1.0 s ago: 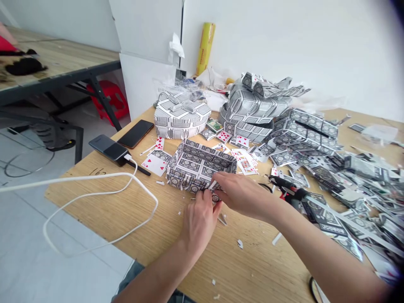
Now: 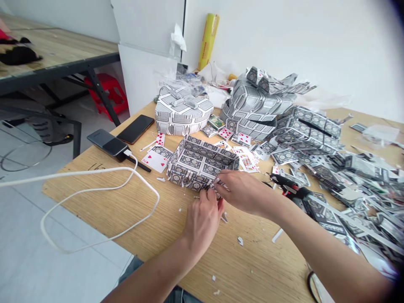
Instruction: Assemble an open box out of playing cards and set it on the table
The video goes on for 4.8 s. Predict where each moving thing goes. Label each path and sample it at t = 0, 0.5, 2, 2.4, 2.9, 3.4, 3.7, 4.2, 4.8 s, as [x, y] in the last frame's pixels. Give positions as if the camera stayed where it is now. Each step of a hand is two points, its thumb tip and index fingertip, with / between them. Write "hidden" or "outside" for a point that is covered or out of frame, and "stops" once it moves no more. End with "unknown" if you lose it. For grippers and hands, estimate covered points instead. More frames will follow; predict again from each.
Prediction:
open box made of playing cards: [202, 166] [202, 166] [204, 167] [204, 167] [211, 165] [201, 197] [197, 192] [196, 188] [195, 182]
left hand: [218, 200]/[212, 200] [216, 200]/[212, 199] [221, 198]/[214, 203] [222, 198]/[213, 202] [210, 189]/[213, 172] [221, 234]/[224, 221] [216, 217]/[220, 211] [212, 208]/[218, 207] [226, 207]/[226, 197]
right hand: [216, 182]/[221, 193] [216, 184]/[216, 191] [238, 189]/[225, 183] [238, 191]/[224, 180] [232, 191]/[228, 191] [260, 224]/[247, 224] [248, 214]/[238, 214] [245, 210]/[221, 194] [239, 207]/[218, 185]

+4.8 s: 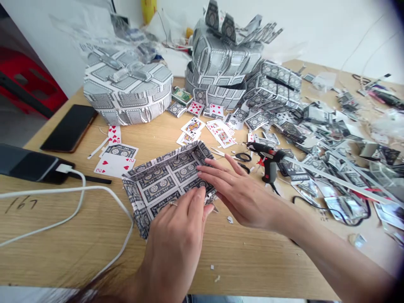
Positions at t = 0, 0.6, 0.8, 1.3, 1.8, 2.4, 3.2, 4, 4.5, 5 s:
open box made of playing cards: [169, 183] [172, 180] [175, 179] [176, 179] [173, 176] [173, 179] [178, 179] [177, 178] [176, 180] [172, 178]
left hand: [210, 205]/[208, 191] [233, 180]/[230, 182] [231, 184]/[226, 183] [228, 185]/[221, 189] [216, 189]/[221, 175] [218, 189]/[216, 173] [222, 188]/[215, 187] [223, 190]/[212, 191] [219, 195]/[209, 199] [225, 190]/[220, 191]
right hand: [223, 194]/[197, 177] [209, 204]/[224, 190] [210, 200]/[224, 189] stops

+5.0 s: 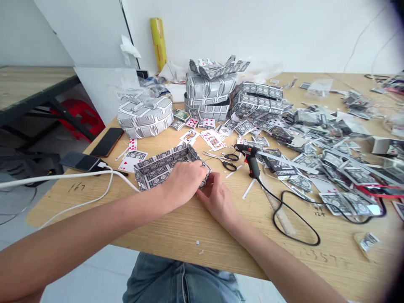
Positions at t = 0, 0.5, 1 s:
open box made of playing cards: [166, 167] [168, 171] [169, 175]
left hand: [201, 174]/[200, 177] [196, 179]/[198, 178] [196, 185]/[201, 171]

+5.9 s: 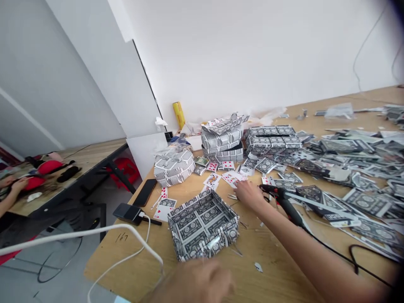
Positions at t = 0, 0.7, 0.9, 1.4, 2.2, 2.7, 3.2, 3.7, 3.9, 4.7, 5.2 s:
open box made of playing cards: [203, 226] [205, 212] [203, 209] stops
king of diamonds playing card: [236, 179] [241, 188] [249, 201] [250, 203] [231, 220] [220, 258] [215, 261] [214, 260] [214, 260] [212, 258] [208, 265]
right hand: [235, 188]/[238, 185] [247, 189]/[250, 196] [254, 197]/[258, 209] [256, 198]/[260, 211] [238, 214]/[240, 233] [232, 257]/[220, 254] [224, 269]/[224, 273] [222, 254]/[225, 264] [222, 255]/[225, 264] [226, 258]/[225, 264] [213, 256]/[220, 262]

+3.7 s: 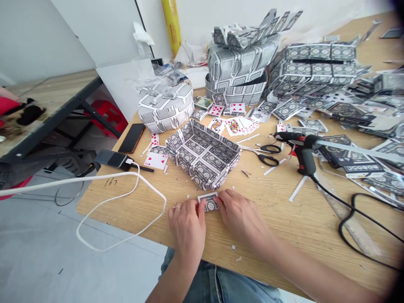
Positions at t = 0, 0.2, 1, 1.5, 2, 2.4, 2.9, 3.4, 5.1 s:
king of diamonds playing card: [210, 203] [209, 203] [207, 201] [206, 211] [212, 216] [216, 219] [209, 211] [219, 215] [215, 170]
left hand: [203, 202]/[199, 209] [200, 201]/[198, 210] [202, 204]/[201, 197] [209, 211]/[205, 210] [217, 215]/[213, 214] [214, 212]/[213, 216] [207, 209]/[204, 215] [214, 211]/[214, 217] [219, 185]/[207, 172]
right hand: [218, 198]/[220, 205] [218, 199]/[219, 205] [221, 201]/[219, 205] [213, 205]/[218, 207] [219, 207]/[225, 221] [218, 208]/[228, 222] [215, 216]/[217, 229] [225, 213]/[230, 231] [227, 165]/[215, 172]

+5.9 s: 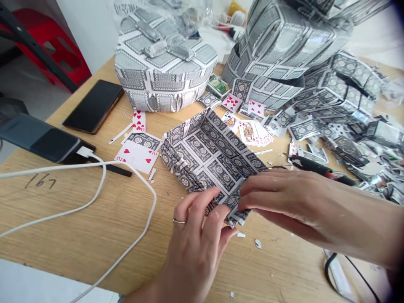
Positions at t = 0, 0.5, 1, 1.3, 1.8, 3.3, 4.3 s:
open box made of playing cards: [211, 164] [216, 166] [215, 165] [216, 166] [223, 165] [236, 169] [232, 166]
king of diamonds playing card: [234, 207] [238, 213] [236, 212] [233, 215] [237, 215] [255, 209] [252, 204]
left hand: [233, 225]/[228, 209] [233, 222]/[229, 209] [232, 223]/[229, 210] [232, 222]/[229, 208] [238, 225]/[249, 218] [260, 216]/[256, 210] [247, 212]/[244, 217]
right hand: [253, 210]/[242, 211] [252, 215]/[248, 223] [250, 219]/[240, 220] [247, 228]/[235, 223] [261, 221]/[239, 216] [265, 192]/[248, 196] [264, 193]/[249, 197]

